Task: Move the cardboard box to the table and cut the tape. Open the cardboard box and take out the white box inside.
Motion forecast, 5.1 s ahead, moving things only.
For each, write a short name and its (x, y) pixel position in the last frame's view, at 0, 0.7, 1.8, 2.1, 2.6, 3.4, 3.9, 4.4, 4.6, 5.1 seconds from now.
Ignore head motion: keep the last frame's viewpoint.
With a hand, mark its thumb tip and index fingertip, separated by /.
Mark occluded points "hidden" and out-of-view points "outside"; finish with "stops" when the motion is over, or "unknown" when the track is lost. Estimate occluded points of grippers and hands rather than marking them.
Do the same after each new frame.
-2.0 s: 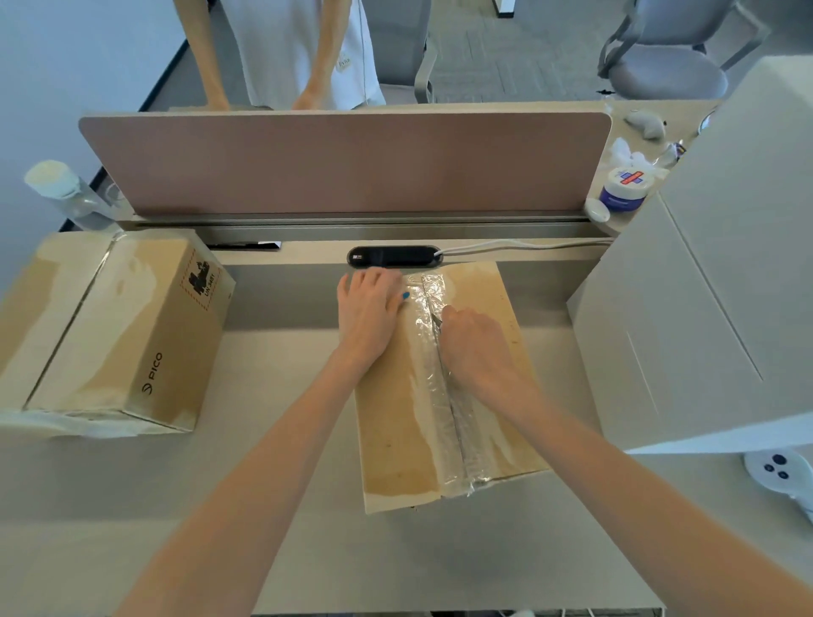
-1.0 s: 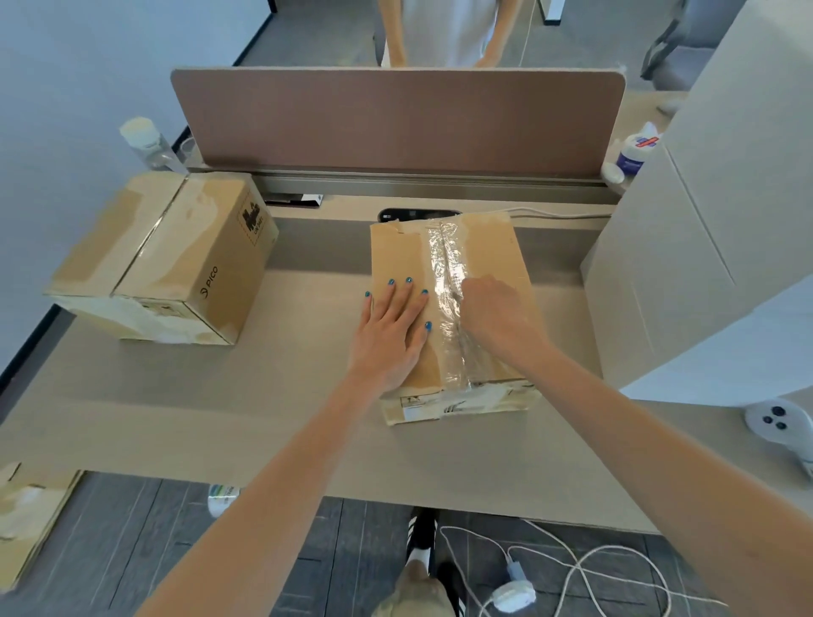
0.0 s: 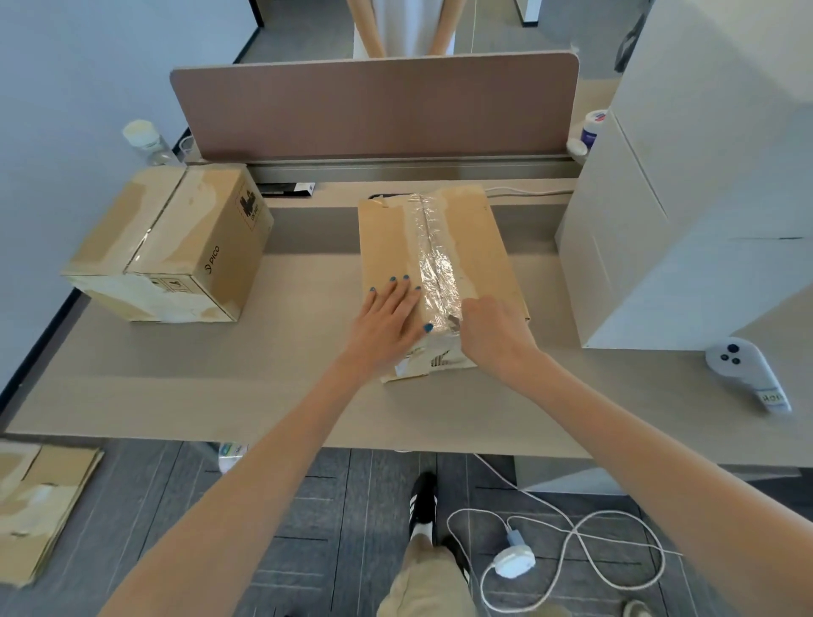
taped brown cardboard box: (438, 280) (438, 280) (437, 276) (437, 276) (440, 277) (435, 277) (434, 276) (413, 280) (417, 277) (419, 277)
white utility knife: (457, 322) (456, 320) (491, 387) (503, 433) (504, 438) (521, 441) stops
left hand: (427, 321)/(414, 286) (422, 336)/(410, 304) (408, 345)/(420, 315) (404, 348)/(419, 315) (407, 348)/(421, 317) (411, 327)/(407, 299) (355, 292)/(342, 252) (343, 319)/(324, 313) (376, 312)/(341, 304) (374, 300)/(341, 288)
right hand: (472, 317)/(470, 317) (463, 313)/(467, 316) (493, 394)/(498, 385) (505, 436)/(502, 426) (504, 433)/(503, 413) (456, 340)/(466, 286) (446, 316)/(468, 291) (434, 302)/(468, 264) (433, 289)/(467, 263) (424, 294)/(454, 264)

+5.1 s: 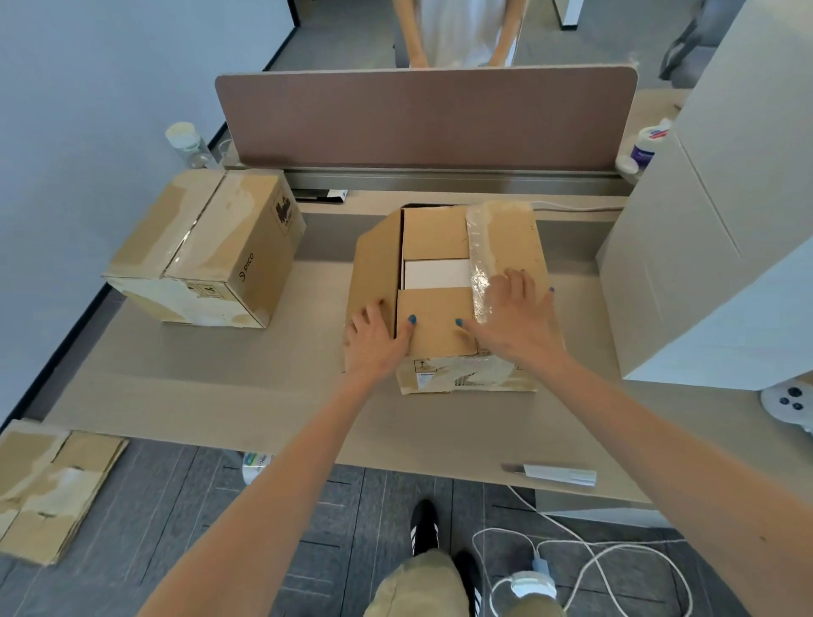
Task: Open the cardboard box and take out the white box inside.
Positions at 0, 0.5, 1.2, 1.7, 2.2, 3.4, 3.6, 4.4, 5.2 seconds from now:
taped brown cardboard box: (457, 298) (459, 303) (463, 309) (482, 310) (473, 312) (477, 311) (474, 317) (468, 312) (481, 313)
left hand: (410, 319)/(375, 303) (416, 249)/(392, 239) (432, 231)/(417, 209) (436, 234)/(420, 207) (440, 266)/(428, 219) (444, 176)/(444, 144) (441, 210)/(440, 195) (429, 249)/(434, 239) (435, 316)/(445, 313)
right hand: (462, 317)/(495, 285) (461, 243)/(479, 229) (467, 218)/(472, 188) (547, 203)/(544, 186) (496, 269)/(538, 215) (508, 180)/(519, 135) (500, 209)/(507, 194) (506, 256)/(502, 233) (514, 320)/(518, 320)

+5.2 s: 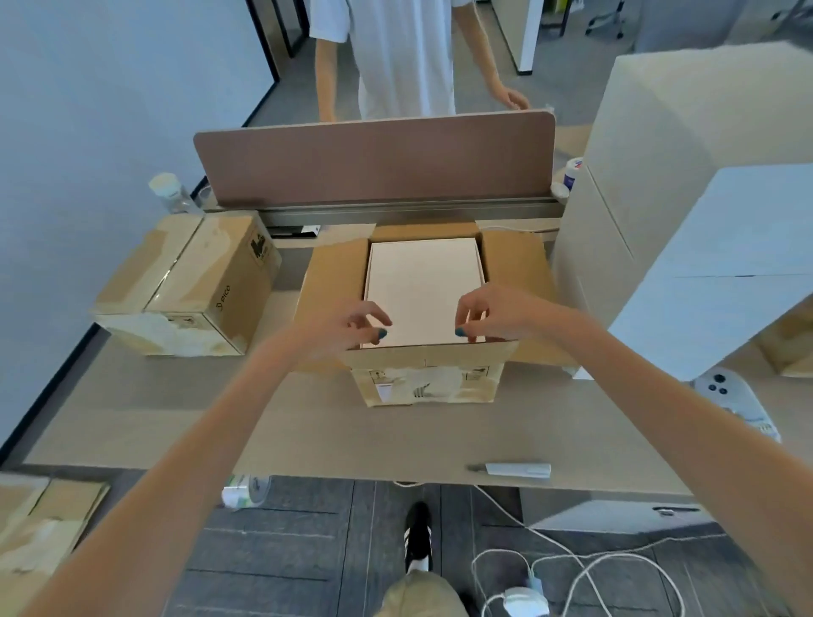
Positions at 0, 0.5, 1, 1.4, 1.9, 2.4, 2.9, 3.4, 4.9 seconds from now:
taped brown cardboard box: (429, 324) (426, 329) (428, 320) (425, 333) (426, 334) (426, 334) (426, 334) (359, 333) (329, 324)
white inner box: (424, 290) (424, 290) (424, 290) (424, 290) (429, 299) (428, 305) (428, 303) (370, 291) (511, 267)
left hand: (385, 329)/(393, 325) (386, 403)/(374, 328) (384, 394)/(370, 337) (386, 392)/(378, 334) (397, 346)/(385, 319) (405, 330)/(383, 303) (413, 339)/(390, 310) (349, 313)/(332, 291) (498, 265)/(481, 248)
right hand: (452, 327)/(457, 327) (461, 406)/(460, 330) (465, 397)/(464, 336) (450, 370)/(474, 320) (458, 340)/(479, 322) (452, 334)/(490, 319) (455, 342)/(476, 321) (386, 336)/(408, 309) (543, 283)/(572, 263)

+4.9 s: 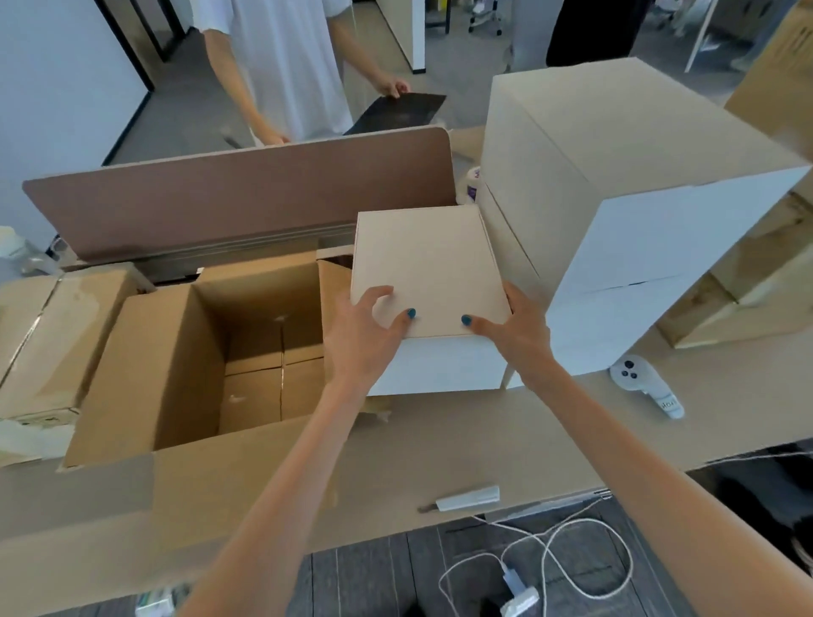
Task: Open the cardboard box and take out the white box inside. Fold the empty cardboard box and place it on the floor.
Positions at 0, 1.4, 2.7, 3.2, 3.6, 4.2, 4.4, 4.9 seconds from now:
taped brown cardboard box: (235, 388) (235, 388) (293, 335) (265, 332) (260, 356) (243, 373) (277, 379) (303, 383)
white inner box: (428, 293) (437, 321) (447, 320) stops
left hand: (411, 303)/(392, 286) (435, 388)/(417, 337) (203, 366)/(205, 327) (135, 407)/(144, 377) (152, 465)/(160, 434) (182, 435)/(173, 429) (205, 416)/(210, 415) (248, 427)/(197, 406)
right hand: (459, 316)/(484, 288) (478, 373)/(479, 325) (391, 362)/(385, 357) (329, 355)/(351, 354) (295, 366)/(321, 338) (268, 406)/(297, 362) (301, 396)/(332, 365) (350, 401)/(358, 367)

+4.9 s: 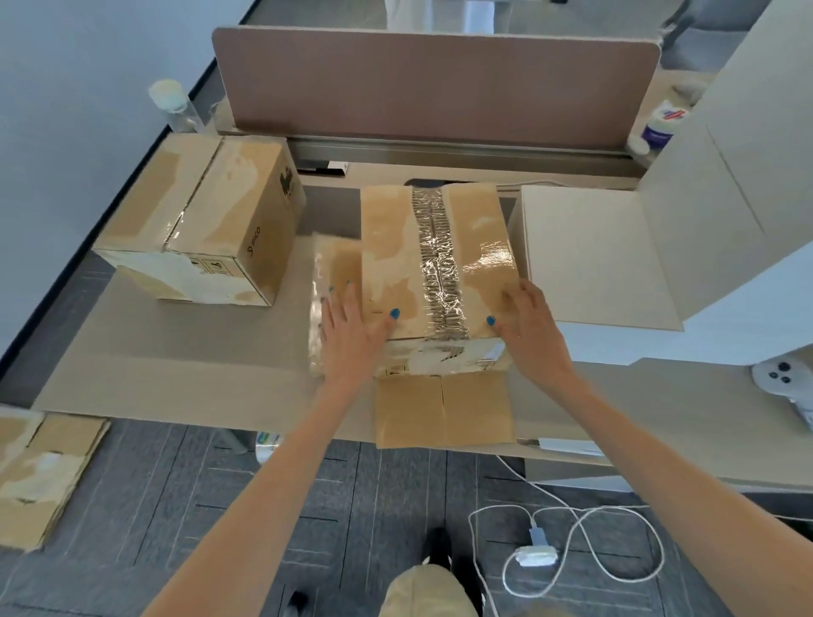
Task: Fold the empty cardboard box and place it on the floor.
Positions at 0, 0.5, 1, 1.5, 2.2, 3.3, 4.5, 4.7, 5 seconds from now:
taped brown cardboard box: (434, 293) (440, 299) (440, 300) (439, 298) (438, 294) (437, 290) (412, 297) (392, 311) (393, 313)
white utility knife: (567, 445) (567, 445) (556, 433) (480, 374) (454, 348) (479, 309) (437, 187) (426, 198) (427, 198)
left hand: (392, 316)/(346, 285) (425, 370)/(436, 331) (422, 373)/(434, 333) (403, 336)/(410, 304) (403, 328)/(393, 307) (413, 312)/(404, 291) (405, 202)/(397, 191) (397, 207)/(390, 198) (389, 208)/(388, 195)
right hand: (495, 318)/(508, 287) (538, 389)/(525, 355) (560, 447)/(546, 437) (487, 384)/(489, 380) (460, 349)/(460, 348) (497, 312)/(493, 306) (438, 176)/(436, 176) (435, 178)/(428, 186) (434, 171)/(426, 184)

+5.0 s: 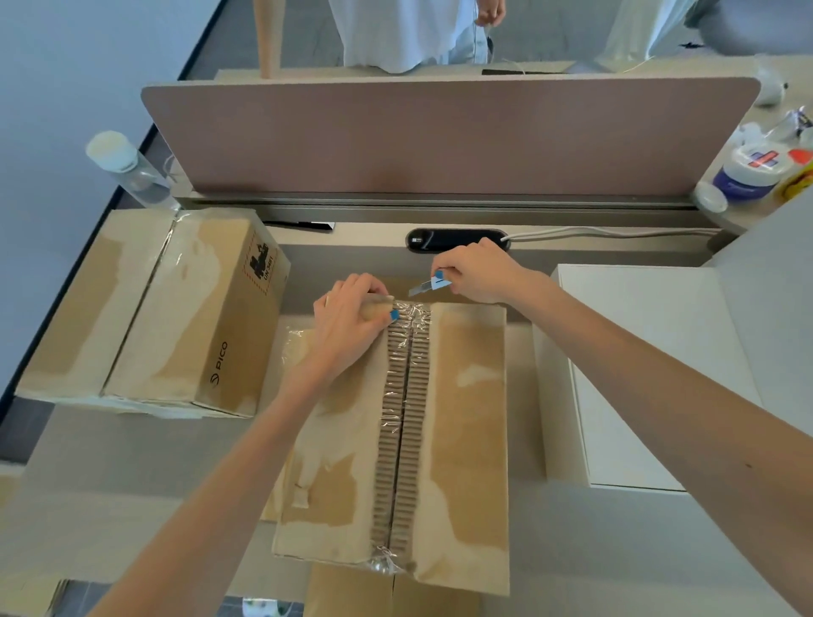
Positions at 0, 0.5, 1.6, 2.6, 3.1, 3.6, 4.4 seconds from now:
taped brown cardboard box: (399, 445) (398, 444) (448, 397) (449, 398) (439, 399) (439, 410) (447, 440)
white utility knife: (436, 282) (428, 288) (433, 274) (421, 302) (441, 367) (443, 371) (464, 483)
left hand: (387, 311)/(385, 296) (384, 302)/(385, 298) (377, 268)/(381, 265) (375, 268)/(382, 267) (377, 268)/(382, 262) (396, 383)/(398, 349) (424, 460)/(405, 401)
right hand: (444, 260)/(434, 271) (435, 269)/(423, 285) (442, 274)/(439, 276) (422, 303)/(421, 290) (452, 367)/(445, 361) (454, 371)/(448, 365) (469, 482)/(471, 476)

